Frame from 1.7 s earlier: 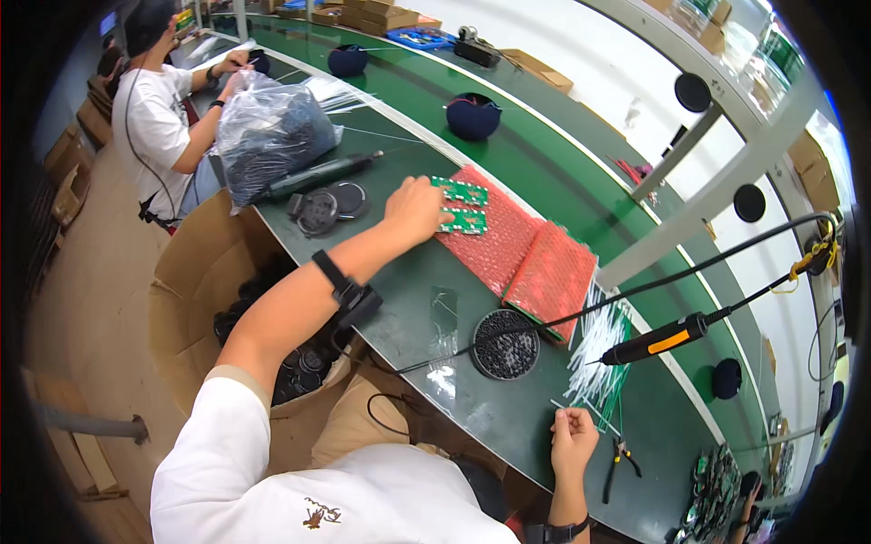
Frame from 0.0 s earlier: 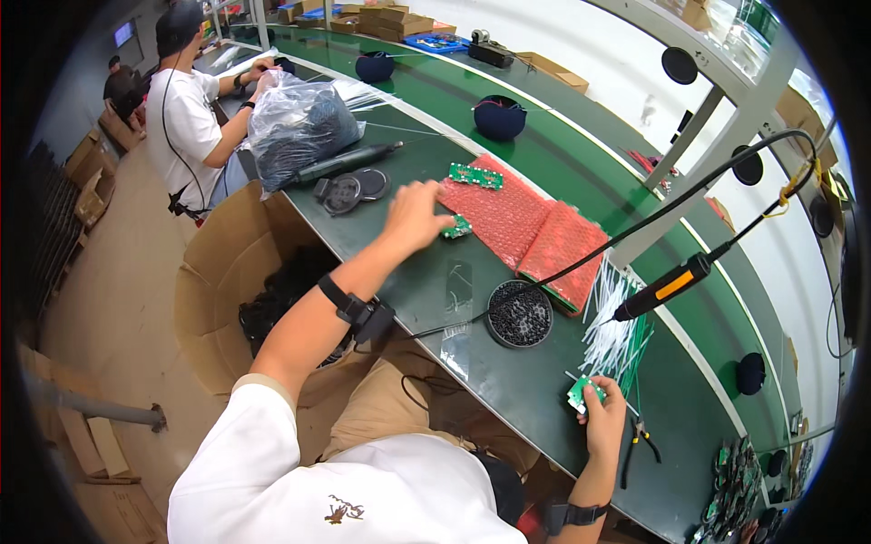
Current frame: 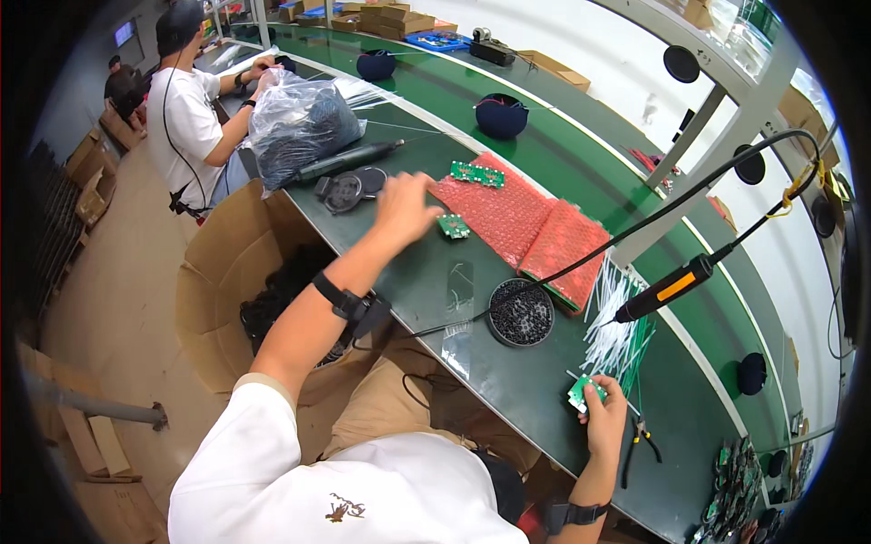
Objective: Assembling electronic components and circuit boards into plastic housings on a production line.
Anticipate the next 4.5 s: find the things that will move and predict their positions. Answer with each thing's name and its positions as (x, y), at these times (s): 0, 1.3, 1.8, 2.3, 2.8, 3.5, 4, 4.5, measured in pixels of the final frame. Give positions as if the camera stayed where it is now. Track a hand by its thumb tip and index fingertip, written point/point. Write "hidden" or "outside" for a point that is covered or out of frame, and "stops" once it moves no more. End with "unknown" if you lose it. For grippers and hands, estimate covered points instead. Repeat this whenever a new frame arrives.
green circuit board: (585, 394) (579, 405) (559, 443) (565, 440) (559, 409) hidden hidden hidden
round black plastic housing: (342, 192) (538, 415) (547, 430) (553, 397) (545, 405) (551, 411) stops
left hand: (434, 209)/(427, 184) (509, 433)/(541, 410) (532, 438)/(548, 412) (539, 445)/(564, 425) (528, 441)/(552, 385) (540, 409)/(555, 393) stops
right hand: (588, 384)/(590, 381) (588, 403)/(584, 392) (565, 442)/(562, 431) (574, 434)/(576, 415) (573, 414)/(579, 402) (552, 430)/(565, 404) (550, 420)/(562, 404) (548, 420)/(560, 404)

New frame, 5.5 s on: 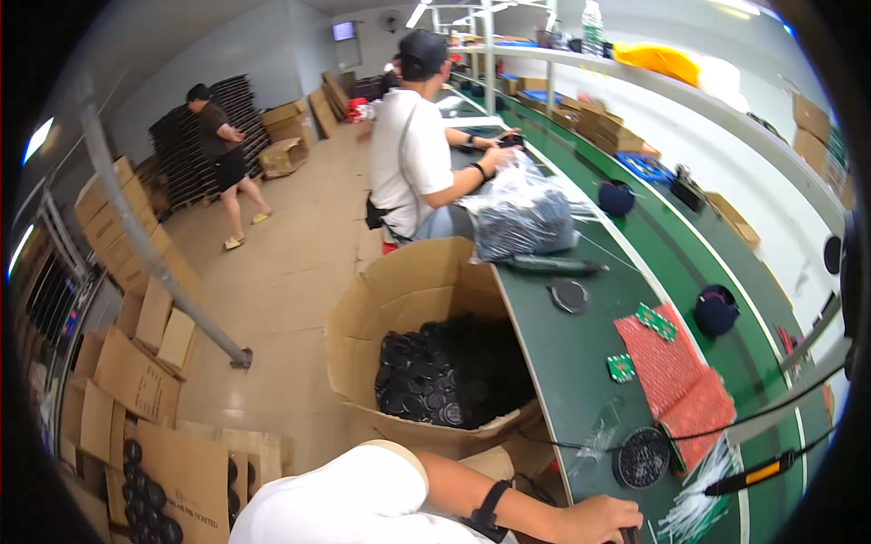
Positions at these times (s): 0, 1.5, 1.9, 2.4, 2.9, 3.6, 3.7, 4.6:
left hand: outside/(632, 528) (611, 539)/(626, 528) (608, 543)/(626, 529) (608, 541)/(629, 529) (609, 541)/(625, 529) outside/(619, 532) stops

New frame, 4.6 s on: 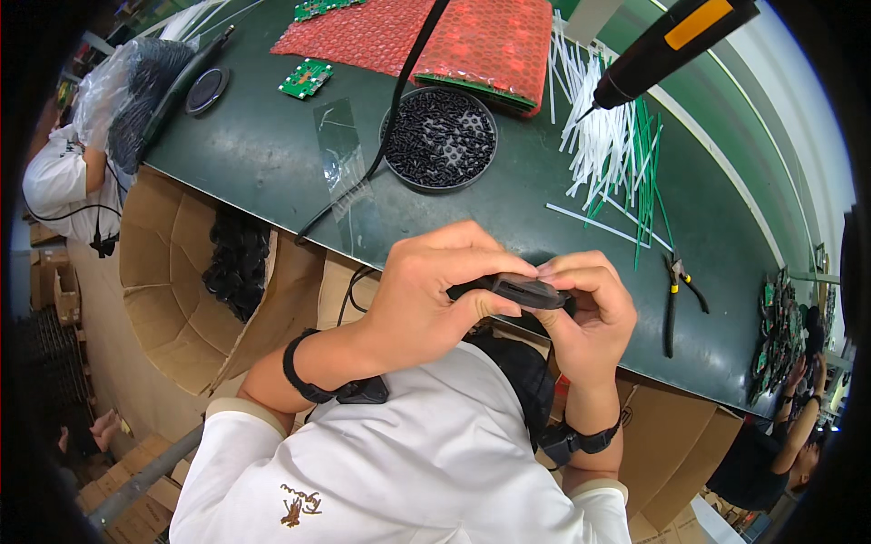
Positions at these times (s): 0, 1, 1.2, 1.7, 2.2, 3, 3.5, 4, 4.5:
round black plastic housing: (527, 292) (522, 265) stops
black and orange electric screwdriver: (678, 42) (678, 42) (678, 42) (678, 42) (690, 100) (736, 237) (714, 220) (697, 194) (694, 224)
left hand: (514, 312)/(527, 268) (486, 320)/(503, 281) (492, 321)/(508, 277) (444, 157)/(445, 148) (446, 144)/(439, 136) (511, 251)/(516, 234) (516, 259)/(525, 228) (514, 263)/(528, 221) (511, 260)/(521, 219)
right hand: (526, 296)/(547, 280) (549, 297)/(543, 279) (543, 295)/(542, 275) (627, 166)/(654, 123) (625, 89)/(639, 51) (621, 165)/(655, 139) (592, 156)/(632, 139) (584, 138)/(613, 128) (545, 159)/(588, 156)

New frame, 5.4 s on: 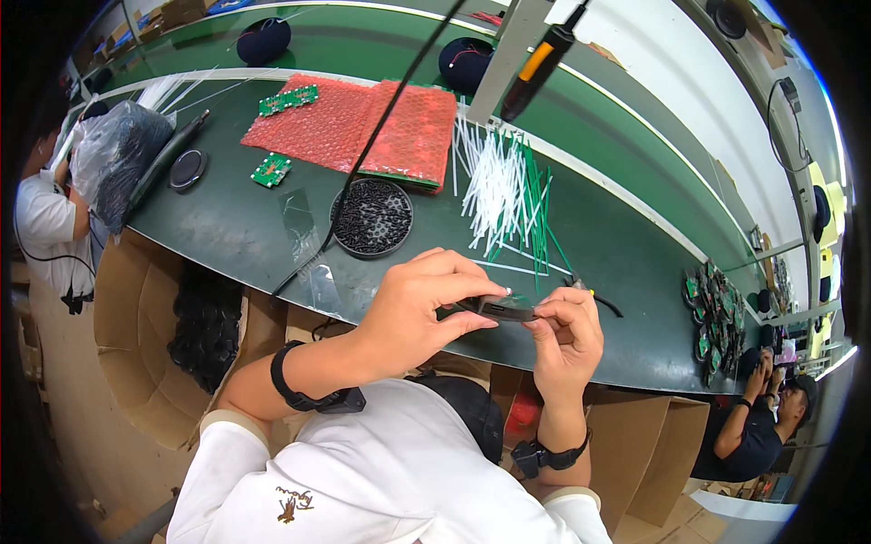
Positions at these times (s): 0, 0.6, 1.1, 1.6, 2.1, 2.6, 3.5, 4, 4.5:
green circuit board: (499, 298) (534, 297) hidden hidden hidden hidden hidden hidden hidden
round black plastic housing: (498, 311) (527, 306) hidden hidden hidden hidden hidden hidden hidden
black and yellow cutting pliers: (588, 292) (588, 292) (588, 292) (588, 292) (588, 292) (588, 292) (588, 292) (539, 356) (527, 344)
navy round speaker shell: (465, 64) (465, 64) (465, 64) (465, 64) (465, 64) (514, 79) (481, 302) (461, 299) (456, 296)
white zip tie tail: hidden hidden hidden hidden hidden (319, 15) (532, 271) (544, 287) (552, 304)
left hand: (487, 327)/(500, 291) (479, 325)/(501, 295) (412, 318)/(422, 311) (430, 324)/(436, 317) (433, 326)/(442, 319) (432, 324)/(437, 316) (477, 359)/(517, 292) (501, 333)/(523, 300) (505, 338)/(524, 305)
right hand: (526, 318)/(537, 310) (570, 320)/(571, 305) (726, 333)/(728, 335) (730, 336)/(730, 332) (649, 202)/(646, 202) (524, 106)/(536, 83) (589, 305)/(613, 287) (528, 363)/(544, 343) (517, 353)/(527, 329)

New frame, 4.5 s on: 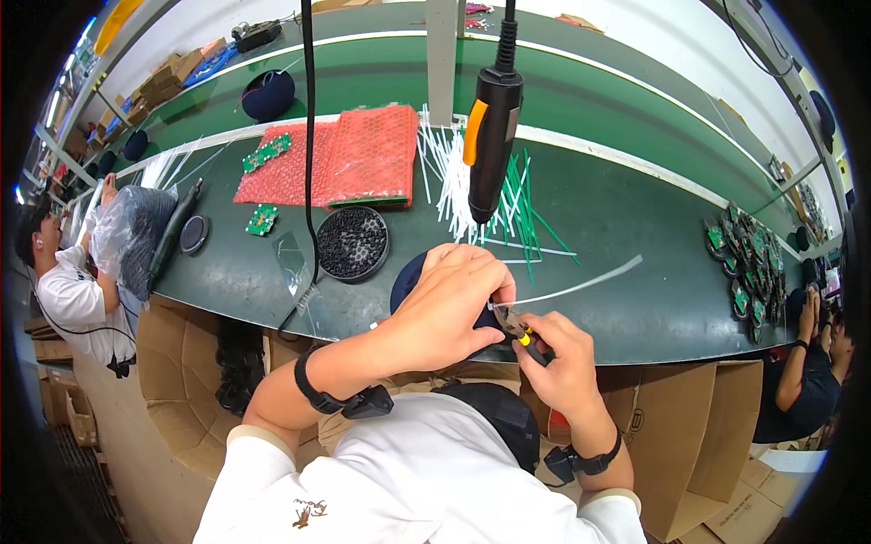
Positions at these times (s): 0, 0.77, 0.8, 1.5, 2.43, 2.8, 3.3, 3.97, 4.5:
black and yellow cutting pliers: (524, 337) (573, 264) (573, 264) (573, 264) (603, 263) (595, 277) (609, 365) (530, 353) (559, 322)
navy round speaker shell: (438, 302) (450, 305) (450, 305) (602, 112) (617, 110) stops
navy round speaker shell: (268, 95) (268, 95) (268, 95) (268, 95) (243, 125) (379, 327) (455, 304) (453, 300) (468, 321)
white zip tie tail: hidden (290, 58) (290, 58) (290, 58) (243, 59) (452, 309) (558, 314) (578, 332) (554, 203)
left hand: (496, 335)/(504, 298) (437, 220)/(427, 210) (435, 221)/(426, 207) (227, 169)/(229, 147) (264, 168)/(236, 141) (375, 395)/(382, 367) (486, 364)/(514, 307) (496, 348)/(516, 319) (503, 254)/(492, 253)
right hand: (519, 348)/(523, 322) (522, 329)/(538, 278) (498, 356)/(509, 295) (607, 122)/(630, 113) (611, 277)/(619, 260) (591, 284)/(601, 266) (586, 359)/(596, 349) (520, 355)/(530, 333) (546, 324)/(561, 310)

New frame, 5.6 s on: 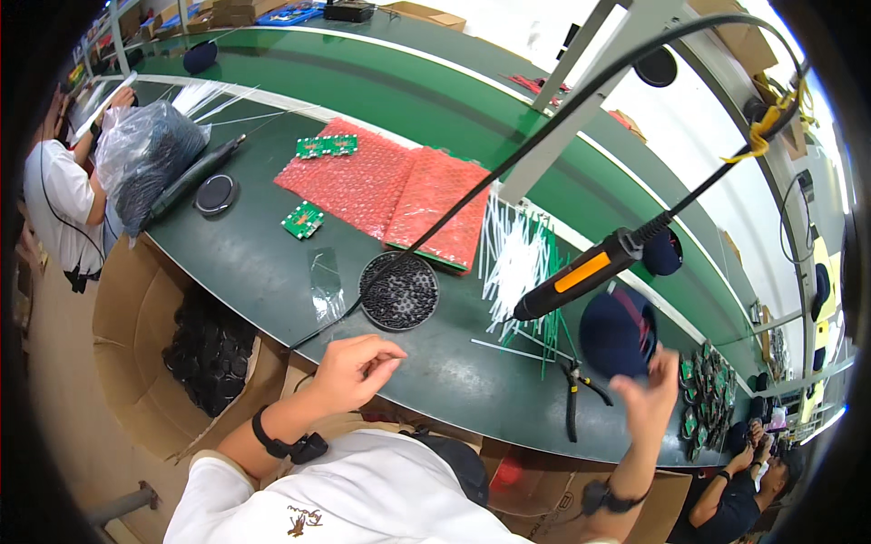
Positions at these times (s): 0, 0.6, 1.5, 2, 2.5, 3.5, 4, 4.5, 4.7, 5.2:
green circuit board: (302, 220) (302, 220) (302, 220) (302, 220) (303, 254) (453, 407) (491, 389) (464, 383) (467, 379) hidden
round black plastic housing: (215, 194) (215, 194) (221, 190) (436, 368) (463, 378) (461, 381) (461, 381) (461, 381) (465, 392) (466, 401)
navy round speaker shell: (618, 333) (585, 180) (589, 220) stops
left hand: (390, 360)/(398, 351) (401, 358)/(404, 349) (236, 198)/(228, 185) (372, 283)/(369, 277) (302, 257)/(296, 233) (451, 424)/(465, 369) (435, 423)/(448, 348) (437, 423)/(457, 386) (444, 406)/(455, 377) (451, 405)/(459, 382)
right hand: (606, 383)/(649, 367) (590, 195)/(606, 182) (511, 398)/(516, 402) (452, 367)/(465, 341) (483, 383)/(497, 354) (461, 421)/(468, 393) (508, 389)/(515, 374) (490, 386)/(493, 368) (472, 407)/(471, 385) (471, 402)/(478, 388)

